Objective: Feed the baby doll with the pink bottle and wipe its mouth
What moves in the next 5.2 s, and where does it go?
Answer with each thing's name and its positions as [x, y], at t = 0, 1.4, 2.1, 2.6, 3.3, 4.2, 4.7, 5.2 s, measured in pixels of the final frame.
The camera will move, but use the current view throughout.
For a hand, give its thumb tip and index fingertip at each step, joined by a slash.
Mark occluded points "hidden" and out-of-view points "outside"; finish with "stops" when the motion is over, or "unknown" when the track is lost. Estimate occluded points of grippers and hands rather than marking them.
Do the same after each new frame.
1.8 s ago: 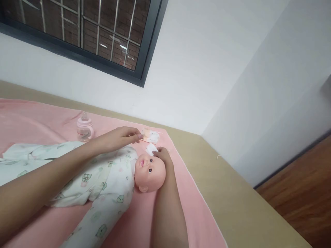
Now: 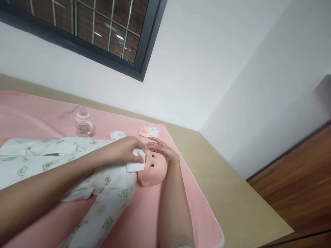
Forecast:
folded white wipe: [137, 161] [140, 155] [140, 158] [143, 158] [138, 160] [137, 158] [140, 155] [143, 156]
left hand: [142, 159]/[143, 161] [139, 151]/[141, 156] [145, 154]/[146, 155] [146, 153]/[148, 155] [141, 157]/[141, 158] [138, 154]/[139, 158] [137, 152]/[142, 156] [143, 154]/[149, 156]

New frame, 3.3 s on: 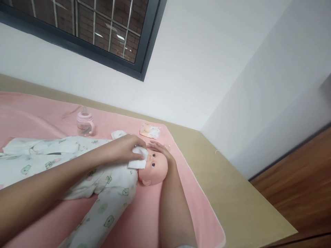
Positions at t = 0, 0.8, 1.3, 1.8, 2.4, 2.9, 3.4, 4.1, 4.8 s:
folded white wipe: [139, 159] [138, 157] [141, 154] [143, 155] [144, 155] [137, 157] [137, 155] [141, 153] [145, 155]
left hand: [142, 156]/[142, 158] [138, 154]/[140, 157] [138, 151]/[143, 156] [144, 153]/[149, 155] [142, 153]/[149, 154] [142, 156]/[145, 159] [137, 154]/[143, 157] [138, 149]/[144, 153] [142, 152]/[148, 155]

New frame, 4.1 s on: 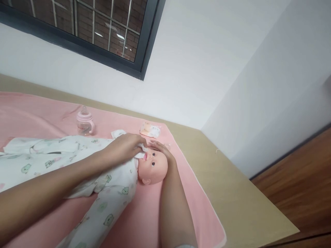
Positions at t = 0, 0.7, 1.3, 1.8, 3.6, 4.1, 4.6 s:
folded white wipe: [141, 152] [144, 154] [134, 133] [151, 132] [152, 146] stops
pink baby bottle: [84, 122] [84, 122] [84, 122] [84, 122] [82, 120] [86, 110] [121, 124]
clear bottle cap: [168, 146] [168, 146] hidden hidden [168, 147] [172, 136] [147, 110]
left hand: [138, 148]/[144, 152] [142, 151]/[148, 154] [138, 132]/[140, 127] [122, 107]/[120, 105] [89, 124]/[82, 117] [93, 112]/[92, 105] [131, 133]/[135, 114]
right hand: [151, 145]/[148, 141] [151, 145]/[149, 141] [152, 138]/[144, 137] [154, 134]/[155, 136] [166, 149]/[173, 141] [167, 137]/[173, 132] [140, 115]/[152, 98]

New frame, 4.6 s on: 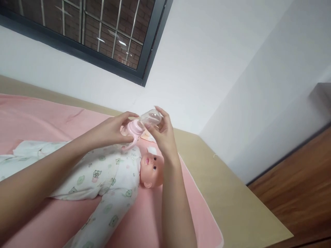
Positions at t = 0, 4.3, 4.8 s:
pink baby bottle: [132, 132] [170, 146] [171, 146]
clear bottle cap: [151, 118] [176, 139] [175, 140]
right hand: [146, 123]/[155, 107] [175, 143]/[182, 138] [170, 144]/[177, 140]

